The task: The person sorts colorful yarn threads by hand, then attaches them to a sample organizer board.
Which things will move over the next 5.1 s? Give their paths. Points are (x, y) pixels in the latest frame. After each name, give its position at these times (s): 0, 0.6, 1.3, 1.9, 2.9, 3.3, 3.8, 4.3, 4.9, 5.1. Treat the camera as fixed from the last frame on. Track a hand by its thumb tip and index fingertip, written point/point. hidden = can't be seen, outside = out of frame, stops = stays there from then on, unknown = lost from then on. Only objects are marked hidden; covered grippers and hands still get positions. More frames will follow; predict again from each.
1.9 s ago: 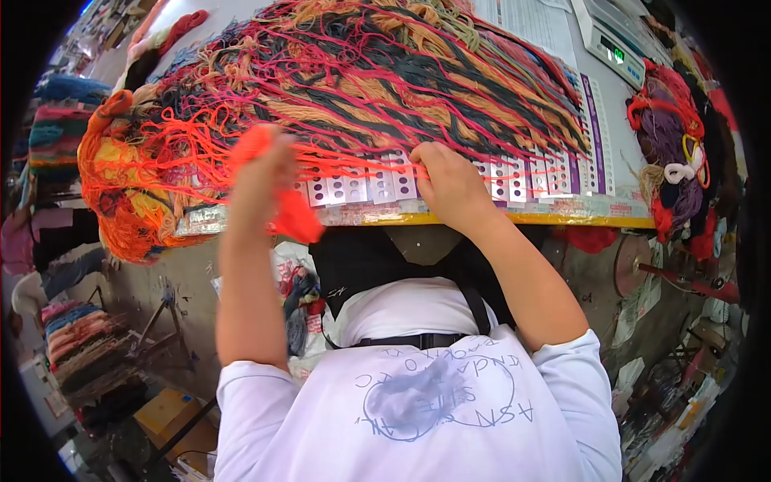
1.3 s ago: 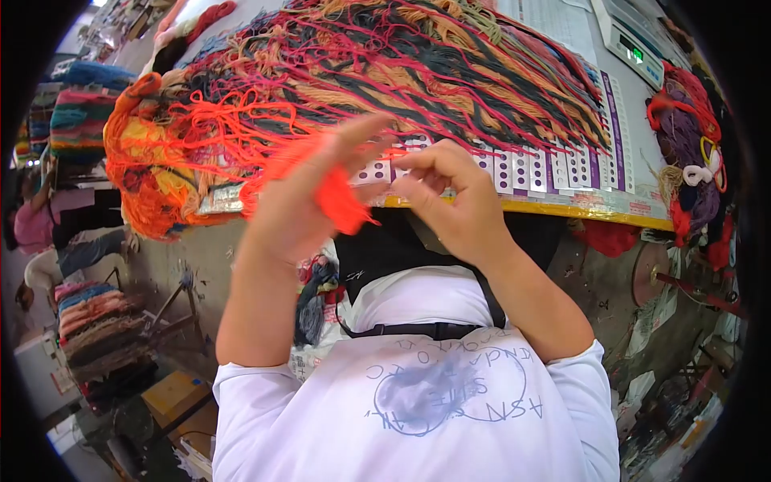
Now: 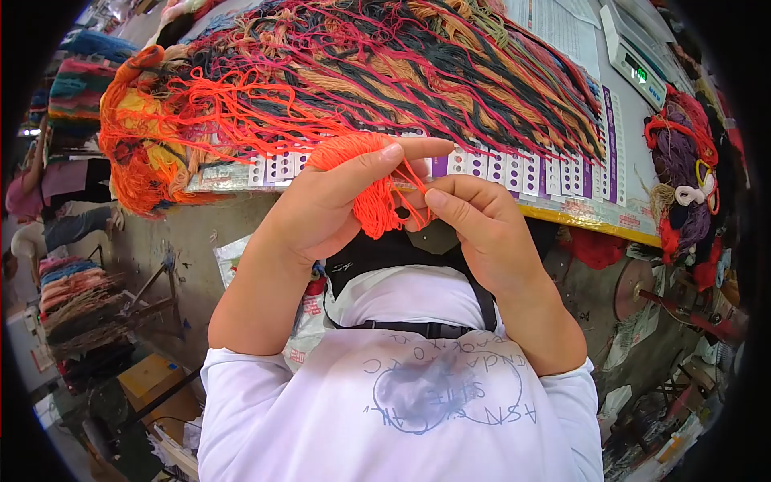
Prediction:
neon orange yarn bundle: (355, 163) (310, 178) (425, 196) (409, 190) (196, 221) (282, 162) (403, 140) (352, 127) (386, 112) (260, 115)
neon orange yarn strand: (416, 187) (526, 178) (473, 189) (485, 185) (652, 291) (638, 215) (568, 184) (437, 136) (456, 140) (371, 110)
left hand: (390, 141)/(438, 150) (240, 168)/(275, 173) (466, 187)/(483, 186) (465, 175)/(484, 179) (122, 209)/(118, 215) (320, 138)/(348, 120) (460, 158)/(462, 165) (368, 96)/(373, 97) (431, 118)/(416, 121) (255, 37)/(248, 42)
right hand: (437, 195)/(413, 199) (596, 190)/(584, 190) (489, 192)/(476, 201) (489, 194)/(471, 196) (719, 297)/(719, 286) (589, 152)/(579, 151) (473, 162)/(474, 157) (485, 168)/(486, 164) (483, 164)/(487, 152) (483, 165)/(487, 153)

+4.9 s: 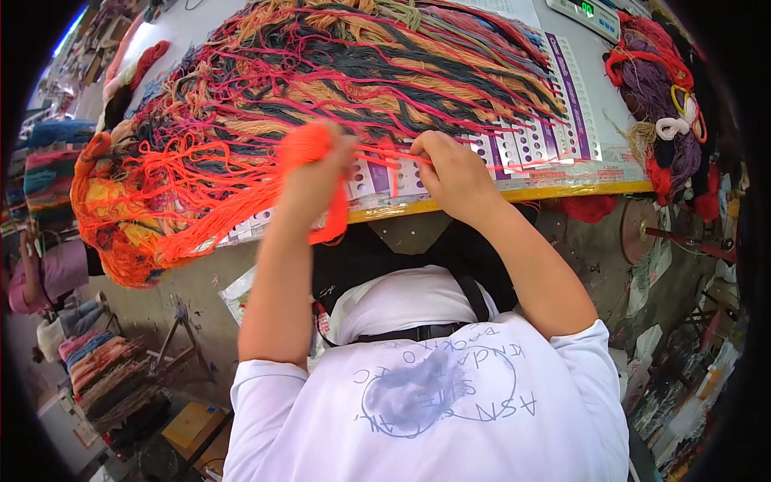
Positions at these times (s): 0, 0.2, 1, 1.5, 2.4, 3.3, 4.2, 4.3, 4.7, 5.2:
neon orange yarn bundle: (301, 151) (196, 188) (325, 201) (304, 201) (175, 249) (346, 152) (362, 143) (325, 137) (197, 175) (345, 187)
neon orange yarn strand: (379, 154) (297, 145) (241, 166) (241, 166) hidden hidden hidden hidden hidden hidden
neon orange yarn strand: hidden hidden (376, 209) (381, 214) (629, 219) (532, 157) (424, 166) (398, 156) (296, 129) (270, 130)
left hand: (350, 139)/(334, 149) (166, 119)/(161, 127) (348, 166)/(410, 161) (337, 182)/(390, 176) (99, 248)/(97, 235) (417, 163)/(419, 169) (417, 156)/(405, 155) (369, 135)/(355, 141) (152, 89)/(151, 86) (369, 156)/(419, 142)
right hand: (422, 166)/(423, 152) (423, 166)/(424, 153) (385, 220)/(379, 216) (395, 222)/(384, 224) (715, 245)/(715, 237) (436, 170)/(432, 162) (440, 162)/(443, 150) (440, 166)/(444, 153) (442, 167)/(444, 154) (382, 218)/(384, 206)

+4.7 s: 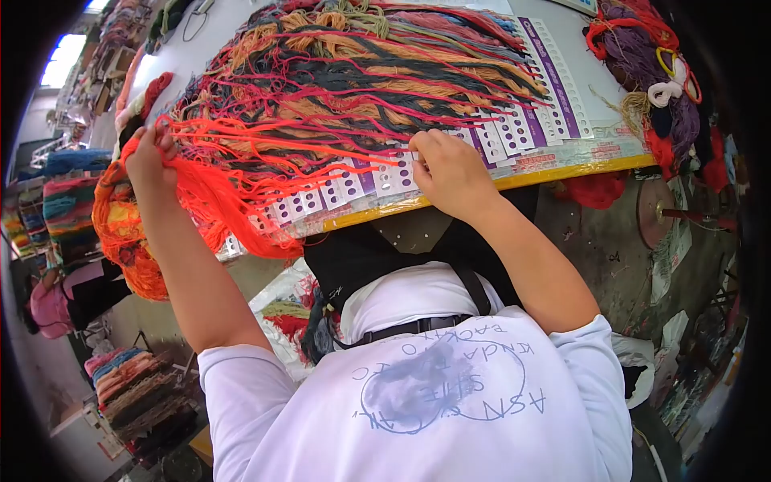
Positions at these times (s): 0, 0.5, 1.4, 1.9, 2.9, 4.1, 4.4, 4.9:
neon orange yarn bundle: (205, 193) (311, 189) (301, 197) (301, 191) (203, 250) (306, 163) (330, 147) (249, 177)
neon orange yarn strand: (289, 145) (257, 148) (257, 148) (257, 148) hidden hidden hidden hidden
neon orange yarn strand: hidden hidden (351, 212) (348, 200) (683, 195) (378, 151) (371, 153) (343, 150)
left hand: (157, 121)/(156, 119) (324, 159)/(375, 141) (316, 177)/(371, 168) (317, 170)/(369, 157) (137, 231)/(140, 224) (317, 131)/(320, 134) (371, 145)/(374, 127) (227, 123)/(220, 130)
right hand: (422, 163)/(422, 151) (353, 214)/(355, 203) (359, 205)/(345, 211) (349, 209)/(346, 206) (733, 218)/(731, 206) (441, 163)/(438, 151) (438, 151)/(443, 146) (446, 159)/(441, 144)

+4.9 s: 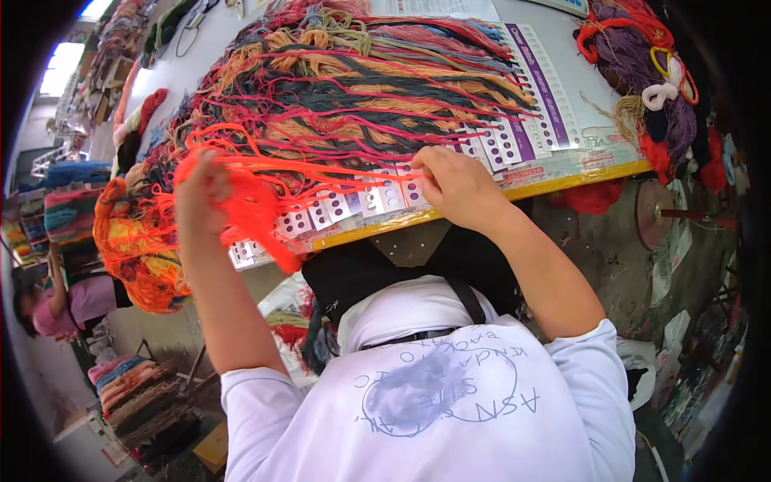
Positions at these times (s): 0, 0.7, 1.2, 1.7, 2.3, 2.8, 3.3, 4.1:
neon orange yarn bundle: (239, 202) (351, 187) (344, 185) (332, 184) (258, 164) (325, 227) (309, 224) (298, 220)
neon orange yarn strand: (325, 175) (392, 181) (391, 181) (387, 180) (343, 176) (281, 161) stops
left hand: (215, 151)/(209, 157) (408, 200)/(392, 204) (388, 190)/(384, 189) (374, 191)/(368, 182) (288, 157)/(290, 161) (329, 199)/(379, 183) (312, 201)/(366, 186) (310, 201)/(356, 188)
right hand: (429, 179)/(424, 164) (429, 182)/(427, 171) (422, 206)/(425, 179) (424, 202)/(425, 179) (424, 201)/(430, 184) (362, 246)/(365, 236) (366, 234)/(364, 234) (354, 228)/(354, 230)

